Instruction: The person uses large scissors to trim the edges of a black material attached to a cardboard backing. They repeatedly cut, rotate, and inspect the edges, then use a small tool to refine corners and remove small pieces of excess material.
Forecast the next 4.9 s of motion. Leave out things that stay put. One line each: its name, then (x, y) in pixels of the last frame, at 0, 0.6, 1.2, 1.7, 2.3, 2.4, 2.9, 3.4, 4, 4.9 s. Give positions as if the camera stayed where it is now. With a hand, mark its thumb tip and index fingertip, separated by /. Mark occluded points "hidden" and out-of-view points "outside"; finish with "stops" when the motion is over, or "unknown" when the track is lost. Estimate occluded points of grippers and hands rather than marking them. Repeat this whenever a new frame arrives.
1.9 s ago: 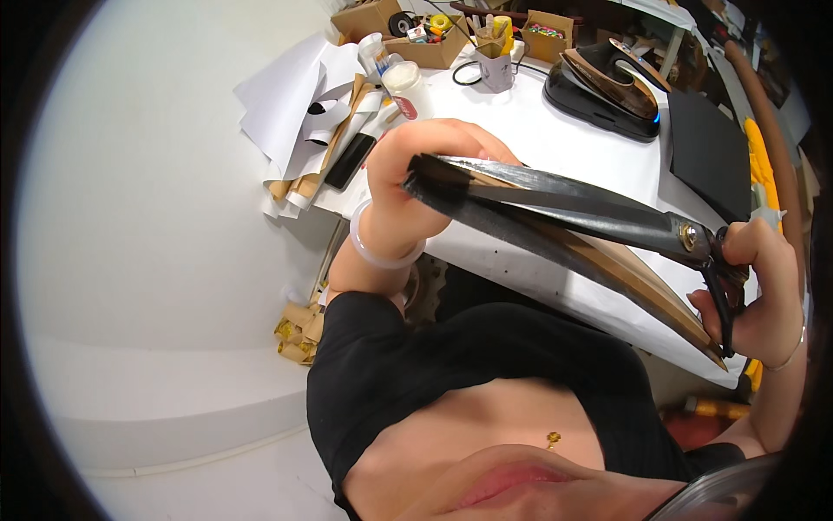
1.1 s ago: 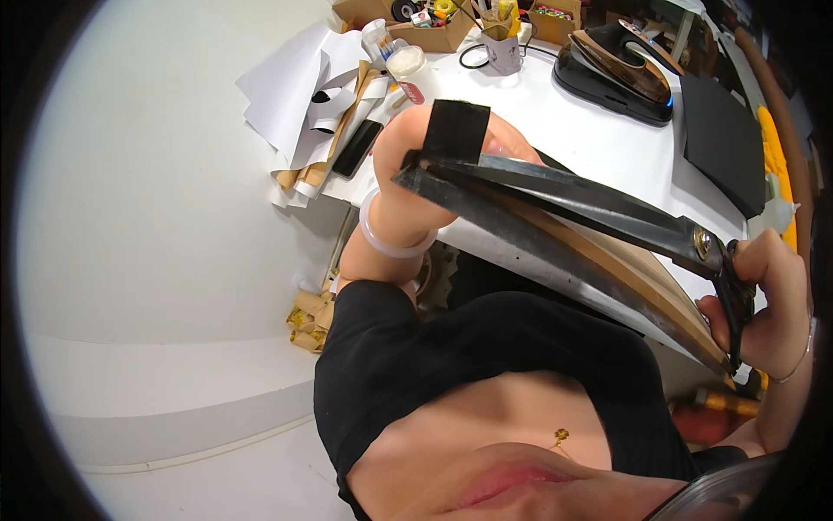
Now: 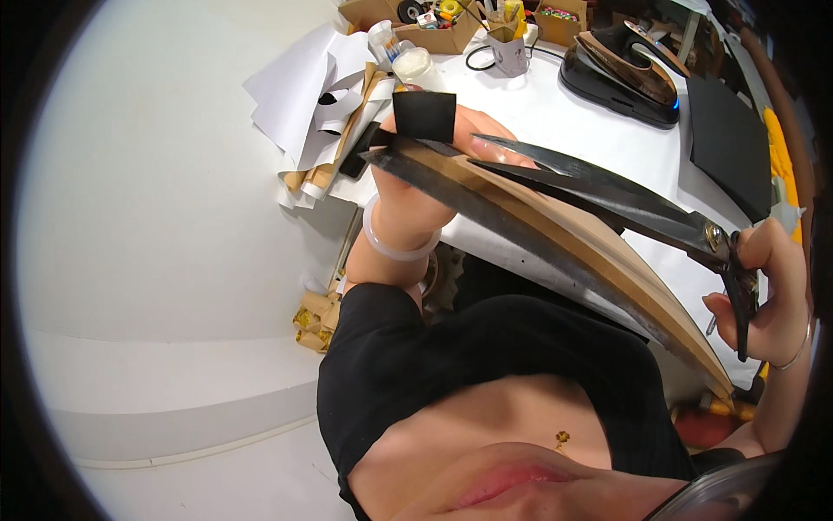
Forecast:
large black tailor scissors: (707, 237) (695, 239) (683, 236) (679, 238) (746, 173) (773, 216) (719, 373) (706, 381) (710, 381) (731, 271)
cardboard panel covered in black material: (566, 247) (571, 253) (552, 252) (537, 261) (537, 234) (553, 237) (469, 84) (498, 66) (495, 82) (355, 98)
left hand: (459, 148)/(481, 156) (510, 183)/(516, 160) (483, 197)/(493, 156) (463, 205)/(487, 159) (444, 171)/(455, 146) (431, 158)/(454, 145) (336, 117)/(335, 113) (359, 94)/(353, 96) (371, 97)/(357, 100) outside
right hand: (716, 302)/(752, 270) (714, 308)/(743, 266) (697, 299)/(735, 264) (688, 293)/(729, 266) (718, 236)/(748, 231) (745, 256)/(764, 256) (710, 402)/(695, 405) (698, 402)/(684, 406) (677, 395)/(693, 415) (690, 314)/(723, 311)

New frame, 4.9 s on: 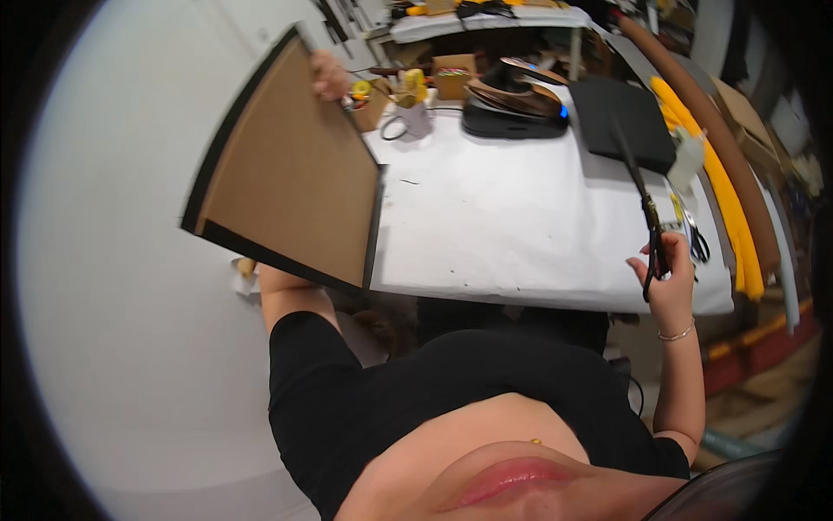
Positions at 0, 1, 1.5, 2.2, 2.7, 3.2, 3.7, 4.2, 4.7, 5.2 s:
large black tailor scissors: (648, 208) (582, 163) (580, 165) (696, 283) (683, 322) (682, 320) (668, 260) (618, 220) (626, 256) (626, 256)
cardboard panel covered in black material: (297, 176) (391, 246) (388, 254) (345, 203) (323, 186) (318, 194) (302, 201) (351, 192) (434, 187) (495, 175)
left hand: (293, 55)/(315, 50) (436, 107)/(446, 154) (434, 114)/(443, 160) (420, 52)/(435, 82) (357, 54)/(378, 66) (329, 79)/(350, 84) (335, 67)/(356, 70) (421, 61)/(448, 65) (451, 90)/(478, 96) (409, 183)/(406, 168)
right hand: (630, 262)/(657, 243) (587, 233)/(618, 206) (588, 231)/(620, 209) (700, 307)/(682, 315) (693, 336)/(676, 343) (670, 329)/(668, 350) (656, 290)/(673, 290) (614, 256)/(626, 249) (518, 174)/(510, 174) (558, 194)/(556, 186)

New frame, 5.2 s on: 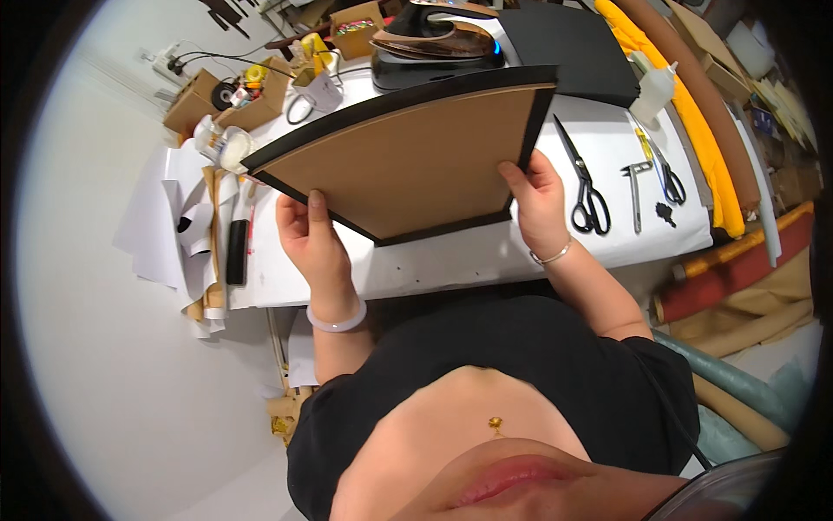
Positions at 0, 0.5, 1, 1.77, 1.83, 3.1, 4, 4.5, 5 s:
cardboard panel covered in black material: (416, 159) (430, 171) (425, 169) (429, 164) (429, 164) (402, 179) (394, 181) stops
left hand: (312, 197)/(304, 177) (294, 186)/(212, 181) (286, 186)/(242, 166) (272, 191)/(245, 176) (270, 194)/(244, 179) (291, 188)/(248, 169) (304, 193)/(264, 178) (305, 193)/(281, 185) (302, 196)/(275, 189)
right hand: (503, 165)/(499, 153) (521, 120)/(556, 68) (523, 119)/(557, 64) (524, 121)/(559, 92) (522, 122)/(559, 96) (542, 130)/(572, 107) (564, 121)/(590, 100) (569, 124)/(594, 105) (540, 134)/(580, 89)

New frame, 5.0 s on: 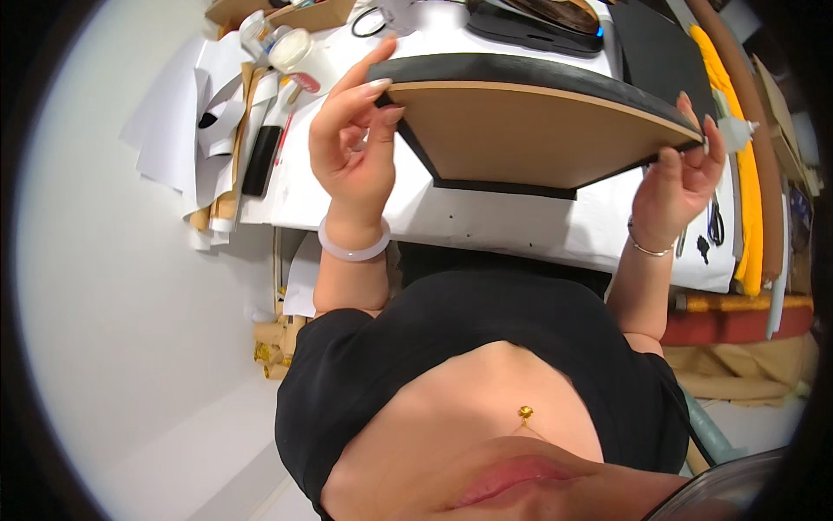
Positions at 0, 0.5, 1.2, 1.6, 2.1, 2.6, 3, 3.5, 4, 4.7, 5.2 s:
cardboard panel covered in black material: (521, 128) (538, 88) (319, 87) (311, 96) (377, 114) (426, 160) (376, 165) (351, 208) (367, 168) (416, 159) (380, 147)
black and copper cordless iron: (547, 12) (547, 12) (547, 12) outside (558, 112) (517, 210) (505, 215) (498, 224) (510, 208) (549, 186) (568, 172)
left hand: (400, 107)/(374, 86) (449, 180)/(399, 159) (343, 141)/(339, 119) (296, 166)/(303, 144) (332, 153)/(348, 120) (396, 173)/(404, 153) (351, 191)/(354, 163) (375, 243)/(364, 225) (334, 222)/(339, 182) (372, 245)/(367, 207) (382, 264)/(376, 233)
right hand: (662, 141)/(709, 120) (629, 119)/(623, 95) (545, 63)/(546, 48) outside (604, 96)/(563, 81) (555, 170)/(508, 168) (556, 173)/(510, 166) (554, 176)/(527, 205) (551, 170)/(503, 165) (605, 163)/(551, 142) (625, 168)/(581, 146)

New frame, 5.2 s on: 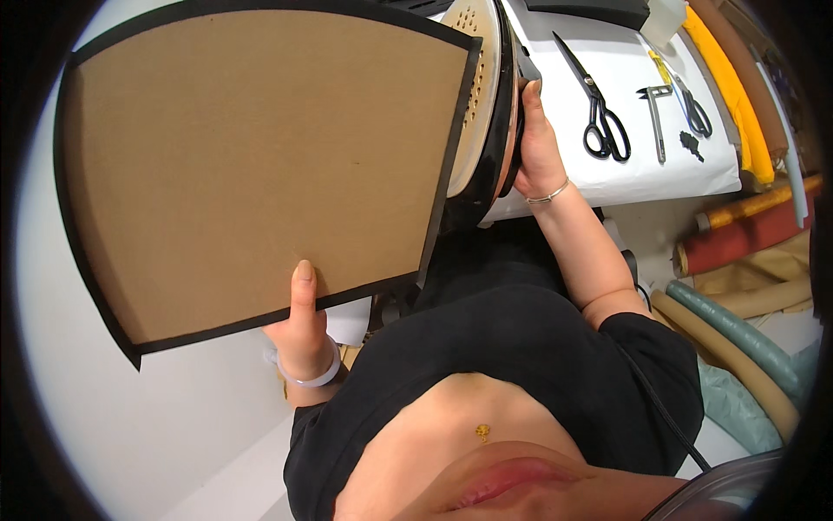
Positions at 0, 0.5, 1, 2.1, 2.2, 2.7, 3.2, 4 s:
cardboard panel covered in black material: (260, 169) (267, 158) (281, 140) (234, 165) (225, 174) (228, 184) (245, 147) (289, 142)
black and copper cordless iron: (489, 117) (486, 120) (492, 171) outside outside outside outside hidden
left hand: (298, 270)/(284, 245) (293, 242)/(278, 221) (260, 219)/(252, 179) (244, 220)/(244, 199) (244, 225)/(236, 209) (239, 236)/(238, 218) (245, 209)/(245, 185) (288, 166)/(288, 140)
right hand: (537, 82)/(488, 84) (537, 85)/(486, 88) (496, 90)/(449, 109) outside outside outside outside (375, 49)/(308, 89)

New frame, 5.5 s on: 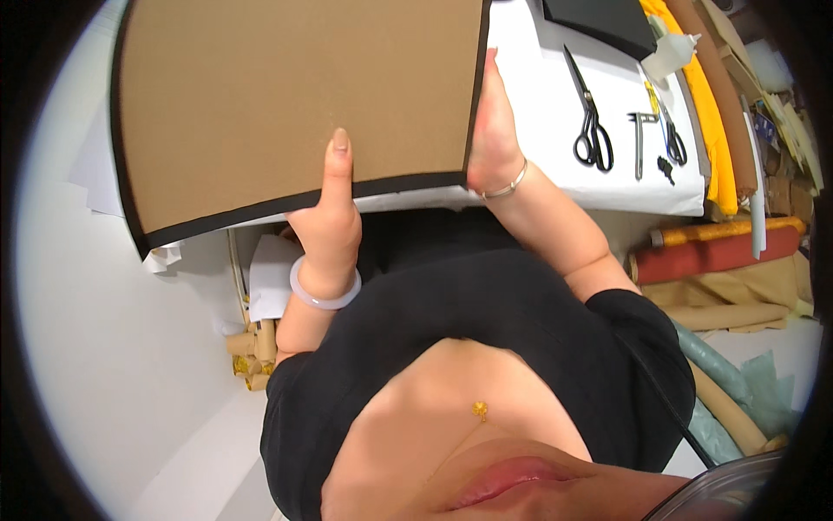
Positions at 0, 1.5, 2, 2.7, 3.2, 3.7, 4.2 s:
large black tailor scissors: (588, 107) (588, 107) (586, 103) (528, 88) (483, 97) stops
cardboard panel covered in black material: (297, 98) (348, 22) (372, 44) (315, 67) (292, 82) (297, 90) (303, 87)
left hand: (341, 144)/(336, 131) (334, 91)/(301, 57) (328, 108)/(347, 50) (284, 157)/(288, 83) (271, 166)/(257, 113) (281, 165)/(261, 115) (282, 176)/(268, 114)
right hand: (488, 52)/(419, 45) (560, 128)/(573, 103) (587, 133)/(596, 132) (521, 184)/(579, 128) (505, 195)/(565, 140) (505, 200)/(574, 142) (506, 198)/(572, 134)

